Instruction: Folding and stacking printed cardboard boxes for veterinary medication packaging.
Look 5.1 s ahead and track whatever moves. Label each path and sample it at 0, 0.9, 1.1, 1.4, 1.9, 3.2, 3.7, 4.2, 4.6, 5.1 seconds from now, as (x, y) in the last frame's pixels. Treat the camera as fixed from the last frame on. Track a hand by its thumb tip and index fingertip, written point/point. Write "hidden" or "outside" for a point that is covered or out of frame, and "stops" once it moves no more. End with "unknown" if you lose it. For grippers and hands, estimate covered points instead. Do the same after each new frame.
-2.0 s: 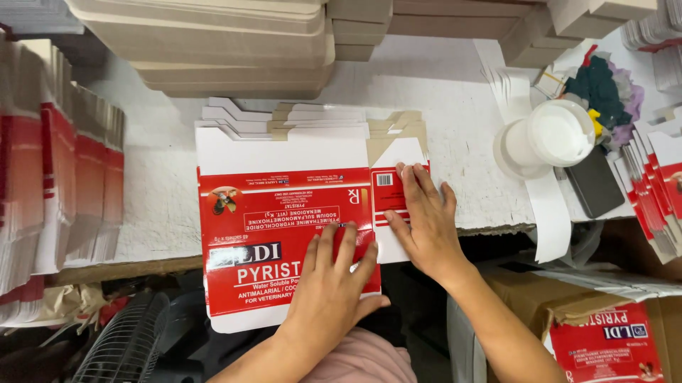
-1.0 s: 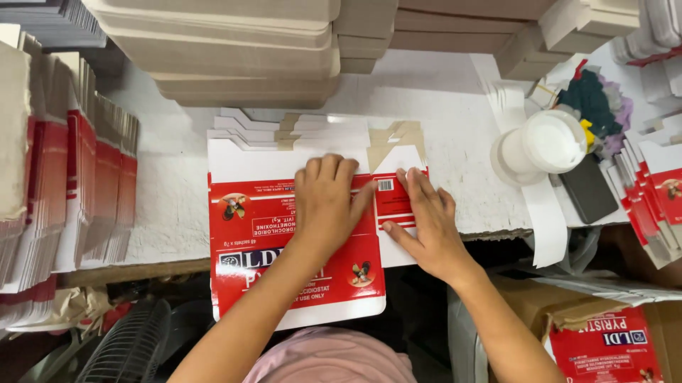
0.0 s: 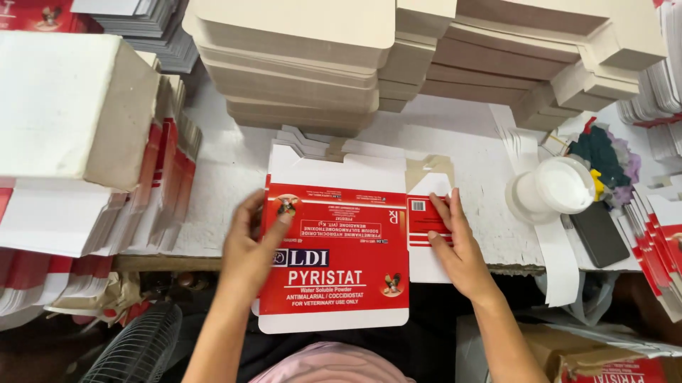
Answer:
stack of folded red-and-white Pyristat boxes: (350, 234) (402, 163) (387, 118) (375, 157) (381, 171) (340, 241) (342, 232) (342, 236) (336, 234) (346, 238)
left hand: (285, 217)/(256, 191) (273, 174)/(224, 106) (271, 139)/(229, 82) (267, 189)/(229, 130) (264, 212)/(256, 190) (279, 221)/(231, 178) (309, 239)/(279, 192) (318, 237)/(291, 189) (404, 241)/(403, 205) (407, 244)/(405, 206)
right hand: (431, 234)/(455, 187) (497, 173)/(573, 133) (483, 145)/(555, 107) (467, 183)/(521, 132) (457, 210)/(485, 171) (417, 219)/(464, 173) (417, 216)/(444, 177) (408, 220)/(436, 179) (409, 220)/(439, 173) (427, 11)/outside

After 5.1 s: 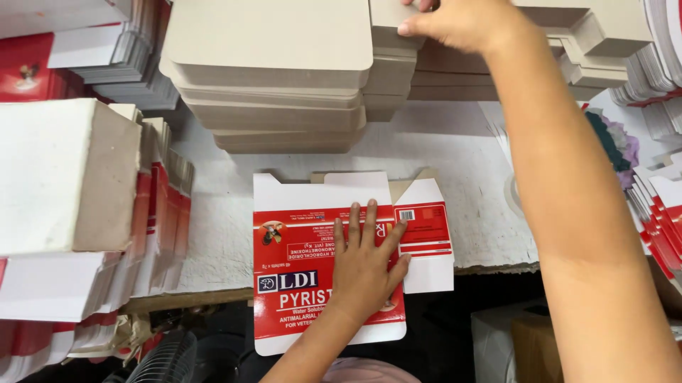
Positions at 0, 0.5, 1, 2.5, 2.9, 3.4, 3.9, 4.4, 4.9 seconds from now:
stack of folded red-and-white Pyristat boxes: (346, 257) (341, 262) (357, 303) hidden hidden hidden hidden hidden hidden
printed Pyristat cardboard box blank: (362, 21) (368, 7) (288, 256) (347, 259) (348, 258) (345, 251) stops
left hand: (408, 257)/(401, 220) (403, 259)/(396, 223) (373, 261)/(372, 246) (313, 269)/(290, 226) (312, 268)/(290, 224) (328, 359)/(326, 271) (334, 351)/(324, 275) (334, 346)/(321, 277) (334, 349)/(319, 278)
right hand: (404, 28)/(415, 6) (442, 85)/(433, 42) (428, 245)/(428, 207) (409, 227)/(429, 181) (431, 224)/(457, 175) (536, 210)/(592, 146) (528, 200)/(557, 181) (549, 206)/(560, 189) (415, 229)/(402, 214)

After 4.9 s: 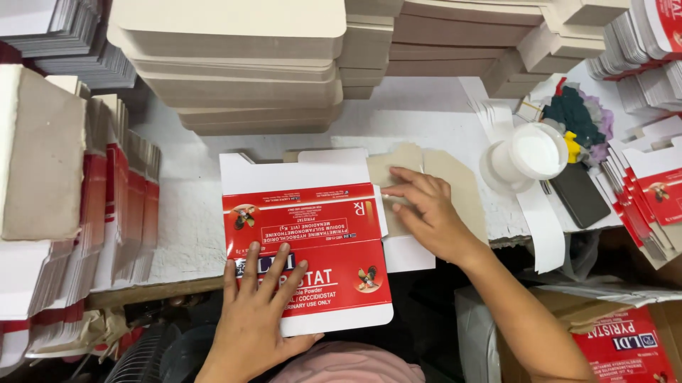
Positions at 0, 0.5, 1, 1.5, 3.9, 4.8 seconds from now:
printed Pyristat cardboard box blank: (325, 239) (319, 238) (322, 236) (321, 234) (316, 253) (325, 305)
printed Pyristat cardboard box blank: hidden hidden hidden hidden outside (240, 238)
left hand: (319, 335)/(301, 264) (320, 335)/(300, 266) (319, 336)/(301, 265) (317, 333)/(303, 265) (384, 237)/(377, 198) (386, 244)/(374, 238)
right hand: (398, 210)/(385, 194) (393, 203)/(377, 190) (457, 220)/(450, 196) (404, 224)/(415, 177) outside (389, 208)/(386, 171)

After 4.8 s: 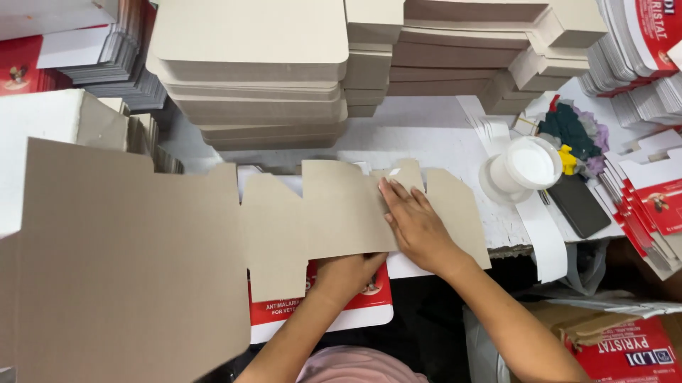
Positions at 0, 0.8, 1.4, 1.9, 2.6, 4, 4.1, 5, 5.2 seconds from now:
printed Pyristat cardboard box blank: (250, 245) (242, 246) (331, 252) (332, 255) (331, 252) (323, 248) stops
left hand: (387, 251)/(376, 246) outside/(248, 350) (301, 279)/(278, 234) (299, 279)/(278, 236) (300, 279)/(278, 236) (295, 277)/(276, 232) (296, 275)/(277, 231) (392, 258)/(390, 218) (394, 258)/(389, 218)
right hand: (389, 216)/(385, 181) (382, 218)/(391, 171) (386, 215)/(397, 170) (397, 210)/(403, 167) (400, 219)/(382, 206) (401, 235)/(412, 191) (399, 242)/(409, 200) (393, 238)/(410, 191) (396, 234)/(412, 174)

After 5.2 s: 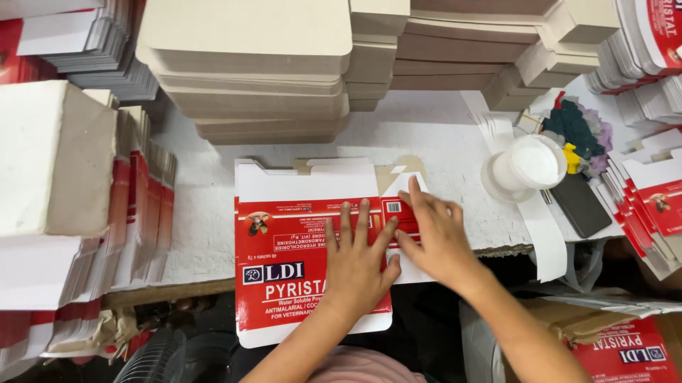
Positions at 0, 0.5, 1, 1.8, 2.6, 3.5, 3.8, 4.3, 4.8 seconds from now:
printed Pyristat cardboard box blank: (326, 250) (330, 258) (333, 255) (321, 321) (321, 321) hidden hidden hidden hidden
printed Pyristat cardboard box blank: hidden outside (313, 102) (260, 260) (245, 255) (329, 266) (329, 265) (329, 257) (332, 262)
left hand: (396, 261)/(392, 221) (395, 265)/(391, 226) (396, 266)/(392, 225) (394, 272)/(388, 244) unknown
right hand: (398, 236)/(415, 176) (389, 24)/outside unknown

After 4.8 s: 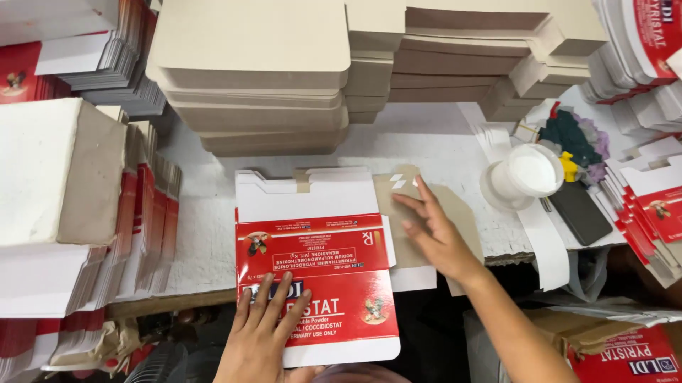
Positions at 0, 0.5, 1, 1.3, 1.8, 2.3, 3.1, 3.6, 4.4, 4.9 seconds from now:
left hand: (322, 363)/(302, 295) (322, 370)/(302, 297) (322, 368)/(302, 297) (321, 370)/(301, 296) (319, 369)/(302, 296) (319, 371)/(301, 295) (289, 296)/(265, 251) (288, 296)/(266, 251) (387, 270)/(381, 231) (389, 272)/(382, 232)
right hand: (403, 226)/(415, 177) (408, 243)/(388, 225) (410, 252)/(382, 233) (427, 282)/(401, 265) (407, 244)/(390, 224) (455, 257)/(442, 239) (399, 249)/(407, 204) (395, 249)/(407, 206) (390, 242)/(408, 186) (383, 42)/outside

